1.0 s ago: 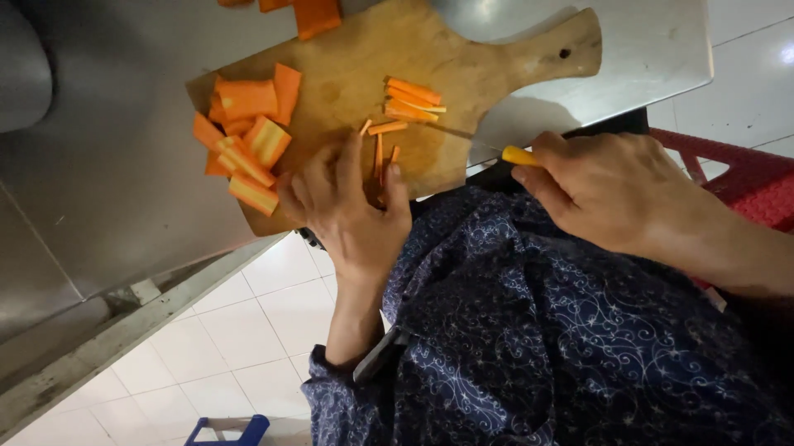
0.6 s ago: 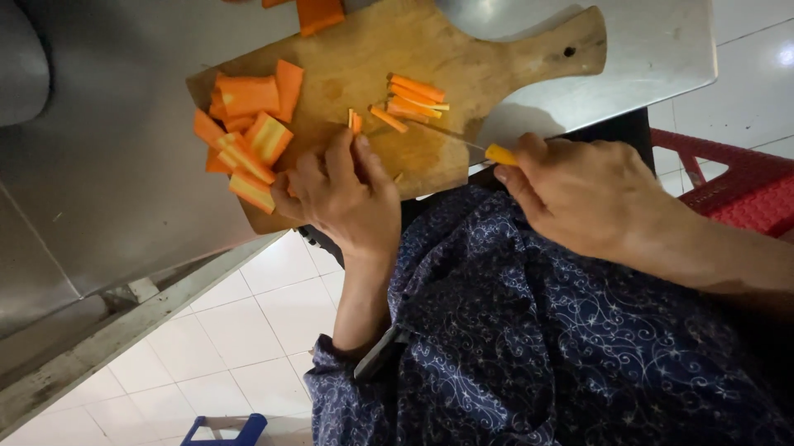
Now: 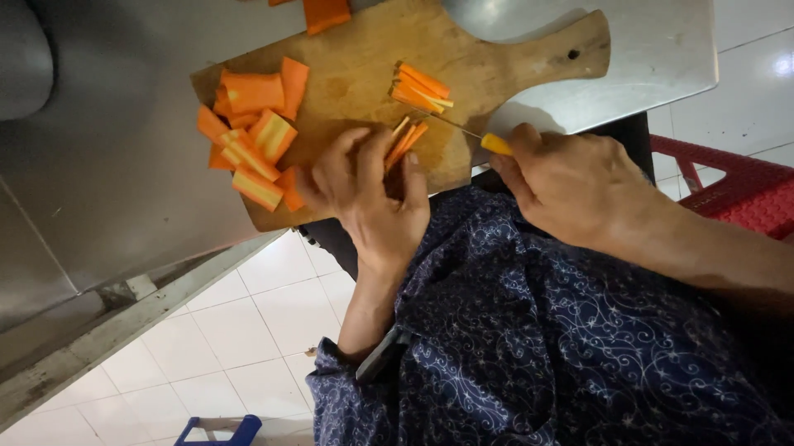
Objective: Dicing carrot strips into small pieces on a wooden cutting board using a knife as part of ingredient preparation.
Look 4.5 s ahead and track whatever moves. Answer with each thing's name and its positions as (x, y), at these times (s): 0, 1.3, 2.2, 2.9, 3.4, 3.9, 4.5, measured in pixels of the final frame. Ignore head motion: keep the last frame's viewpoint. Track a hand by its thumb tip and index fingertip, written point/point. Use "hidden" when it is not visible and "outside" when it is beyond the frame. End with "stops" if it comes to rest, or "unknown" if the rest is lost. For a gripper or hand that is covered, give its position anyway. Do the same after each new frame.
small knife with yellow handle: (476, 136) (469, 141) (459, 144) (457, 158) (459, 147) (452, 163) (445, 164)
small bunch of thin carrot strips: (403, 141) (398, 147) (399, 140) (398, 139) (395, 144) (395, 144) (388, 154)
left hand: (408, 156)/(391, 138) (377, 193)/(378, 195) (401, 153)/(384, 145) (399, 161)/(395, 165) (394, 160)/(393, 166) (398, 158)/(395, 164) (397, 166)/(377, 159)
right hand: (499, 161)/(524, 156) (495, 172)/(522, 164) (487, 173)/(511, 173) (486, 192)/(503, 197) (479, 185)/(508, 178) (469, 194)/(495, 194) (470, 197)/(493, 180)

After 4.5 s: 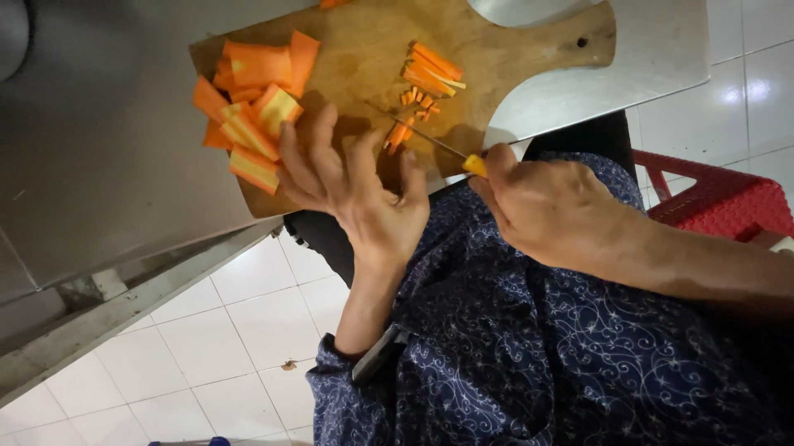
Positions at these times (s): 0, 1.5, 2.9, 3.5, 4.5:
small knife with yellow handle: (452, 151) (430, 149) (448, 164) (432, 172) (463, 96)
larger bunch of carrot strips: (433, 69) (433, 69) (426, 68) (401, 50) (353, 51)
pile of diced carrot: (419, 102) (419, 102) (419, 102) (419, 102) (427, 51)
left hand: (408, 147)/(386, 140) (390, 146)/(389, 153) (416, 82)/(410, 52) (411, 70)/(375, 23) (355, 75)/(341, 40)
right hand: (476, 184)/(498, 168) (464, 179)/(457, 146) (463, 183)/(481, 161) (453, 196)/(477, 183) (514, 130)/(491, 109)

